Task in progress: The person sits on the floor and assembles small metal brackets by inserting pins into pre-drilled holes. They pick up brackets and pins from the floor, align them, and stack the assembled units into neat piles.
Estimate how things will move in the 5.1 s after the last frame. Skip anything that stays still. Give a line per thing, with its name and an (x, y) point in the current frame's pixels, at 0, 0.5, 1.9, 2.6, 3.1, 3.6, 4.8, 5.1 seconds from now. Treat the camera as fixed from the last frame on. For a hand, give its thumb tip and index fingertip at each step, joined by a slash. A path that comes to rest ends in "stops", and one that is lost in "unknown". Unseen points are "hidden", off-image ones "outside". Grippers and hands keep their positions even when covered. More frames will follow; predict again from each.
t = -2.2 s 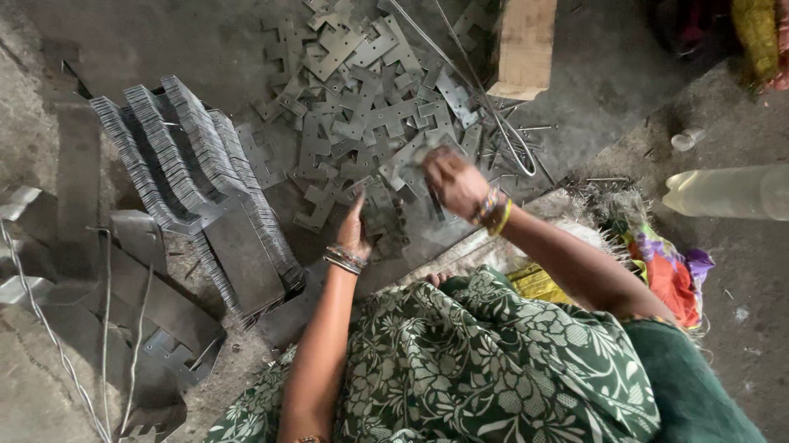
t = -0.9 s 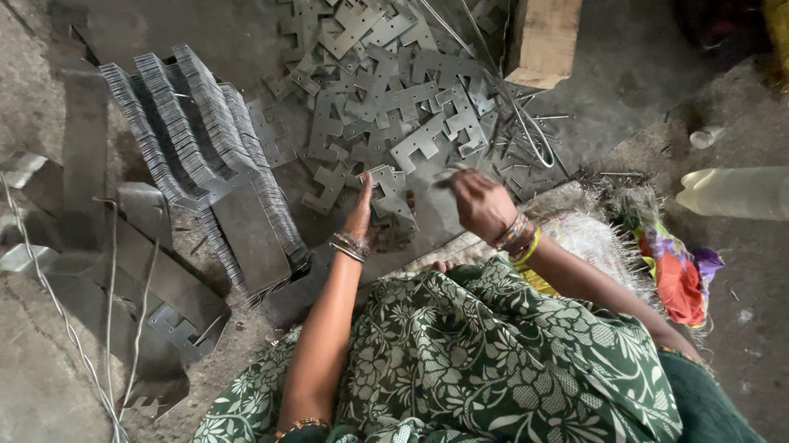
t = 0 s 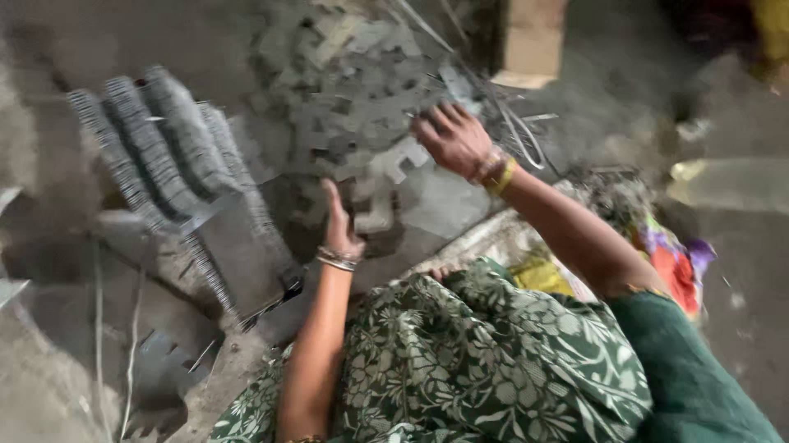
first bunch of E-shaped metal plates: (370, 207) (365, 214) (361, 214) (358, 222) (348, 223) (348, 229) (349, 228) (359, 226)
left hand: (322, 180)/(359, 171) (336, 191)/(354, 181) (318, 195)/(326, 189) (318, 206)/(353, 197) (314, 220)/(350, 204) (316, 217)/(328, 205) (315, 216)/(335, 203) (328, 212)/(344, 199)
right hand: (419, 137)/(413, 122) (446, 120)/(444, 104) (399, 116)/(376, 93) (381, 100)/(356, 84) (369, 133)/(360, 117) (378, 136)/(342, 134) (386, 168)/(375, 160) (392, 143)/(392, 116)

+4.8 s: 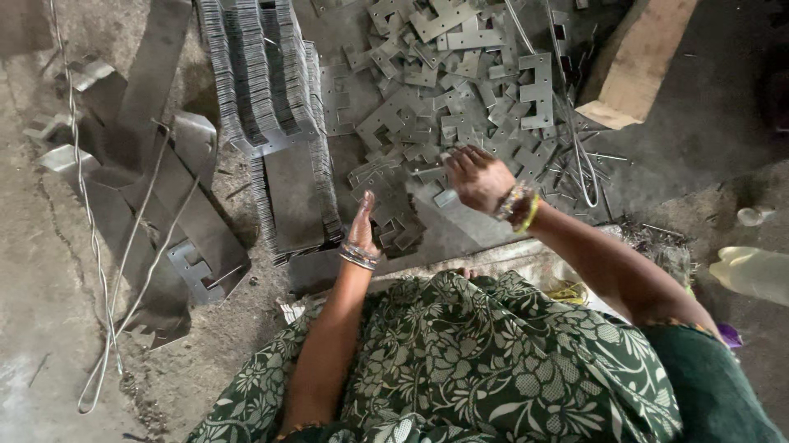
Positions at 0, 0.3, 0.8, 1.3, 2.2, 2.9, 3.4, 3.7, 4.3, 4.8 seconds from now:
first bunch of E-shaped metal plates: (391, 207) (400, 208) (397, 206) (400, 205) (393, 201) (386, 207) (367, 216) (367, 213) (380, 210) (386, 205)
left hand: (366, 183)/(384, 180) (376, 185)/(393, 179) (377, 183)/(396, 178) (365, 190)/(395, 186) (377, 182)/(386, 170) (355, 188)/(390, 186) (326, 205)/(361, 191) (324, 207)/(359, 190) (337, 200)/(374, 188) (368, 191)/(388, 180)
right hand: (449, 159)/(440, 149) (462, 138)/(470, 114) (458, 122)/(467, 86) (441, 155)/(442, 131) (449, 167)/(452, 136) (434, 163)/(423, 138) (370, 146)/(354, 103) (406, 175)/(402, 151) (463, 164)/(443, 155) (414, 193)/(398, 193)

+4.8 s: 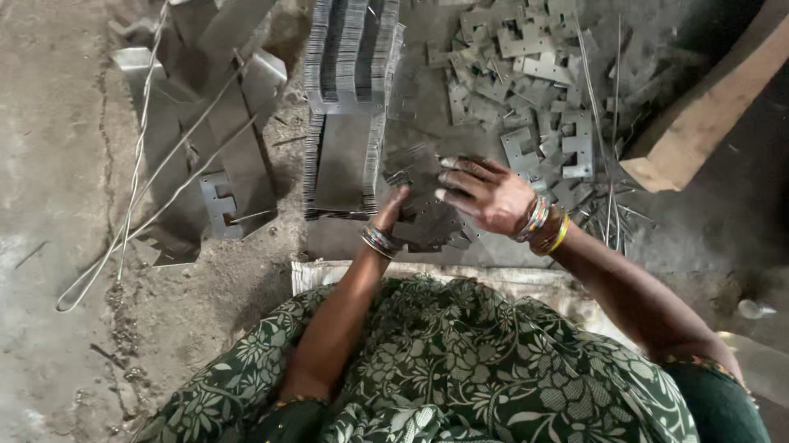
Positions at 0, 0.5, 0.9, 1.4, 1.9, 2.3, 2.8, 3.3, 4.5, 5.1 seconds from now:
first bunch of E-shaped metal plates: (422, 197) (388, 121) (373, 134) (344, 114) (346, 117) (348, 120) (350, 119) (345, 125) stops
left hand: (407, 179)/(427, 176) (400, 150)/(389, 119) (363, 164)/(364, 124) (335, 145)/(258, 80) (295, 125)/(288, 96) (293, 101)/(290, 91) (345, 159)/(298, 96) (354, 145)/(310, 74) (345, 141)/(308, 83) (353, 140)/(307, 79)
right hand: (455, 192)/(442, 186) (414, 139)/(439, 63) (360, 151)/(387, 95) (359, 143)/(404, 92) (358, 138)/(393, 89) (359, 147)/(397, 90) (364, 149)/(402, 80) (345, 155)/(395, 87) (361, 145)/(358, 136) (360, 142)/(363, 137)

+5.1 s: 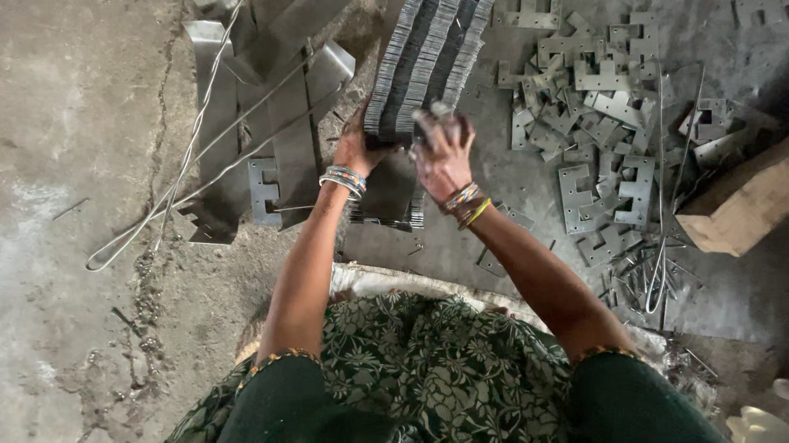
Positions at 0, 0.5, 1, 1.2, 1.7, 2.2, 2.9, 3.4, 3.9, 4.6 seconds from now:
second bunch of E-shaped metal plates: hidden hidden hidden hidden (493, 165) (493, 171) (458, 187) (459, 215) (451, 211) (464, 211)
E-shaped metal plate: (579, 199) (579, 199) (579, 199) (579, 199) (579, 199) (579, 199) (579, 199) (579, 199) (579, 199) (569, 185)
left hand: (407, 148)/(374, 80) (411, 146)/(372, 84) (404, 146)/(373, 87) (408, 147)/(379, 96) (403, 156)/(362, 93) (499, 180)/(508, 162) (492, 188)/(482, 168) (460, 209)/(493, 174) (455, 181)/(457, 184) (475, 207)/(480, 201)
right hand: (413, 150)/(417, 146) (401, 188)/(399, 175) (480, 127)/(485, 117) (463, 126)/(460, 112) (556, 197)/(547, 187) (498, 249)/(505, 236) (497, 250)/(504, 235) (496, 245)/(479, 228) (521, 241)/(516, 229) (556, 199)/(574, 181)

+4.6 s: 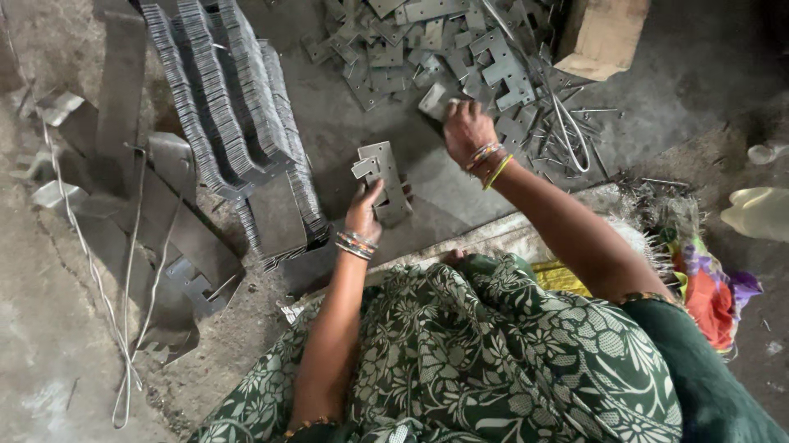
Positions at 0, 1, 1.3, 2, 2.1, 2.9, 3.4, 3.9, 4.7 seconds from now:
second bunch of E-shaped metal plates: (382, 182) (398, 183) (396, 187) (389, 199) (389, 198) (384, 202) (382, 201) (375, 195) (380, 191)
looped wire tongs: (545, 80) (545, 80) (545, 80) (545, 80) (545, 80) (545, 80) (545, 80) (522, 86) (459, 142)
E-shaped metal plate: (503, 69) (423, 134) hidden hidden hidden hidden hidden hidden hidden
left hand: (379, 179)/(386, 167) (366, 163)/(399, 158) (386, 175)/(389, 171) (357, 172)/(406, 177) (357, 172)/(405, 174) (358, 178)/(377, 172) (353, 179)/(377, 176) (391, 185)/(387, 179) (395, 183)/(388, 175)
right hand: (449, 119)/(454, 93) (465, 112)/(475, 88) (471, 96)/(505, 49) (490, 129)/(512, 110) (483, 136)/(490, 122) (470, 138)/(504, 112) (467, 151)/(480, 120) (511, 107)/(530, 92) (437, 198)/(457, 169)

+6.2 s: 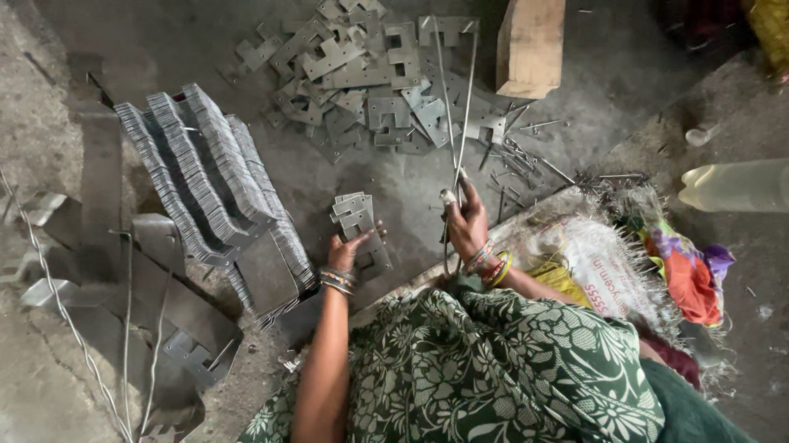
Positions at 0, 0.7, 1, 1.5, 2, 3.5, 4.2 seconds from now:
looped wire tongs: (456, 154) (482, 100) (494, 77) (493, 166) (504, 162) (504, 78) (495, 91)

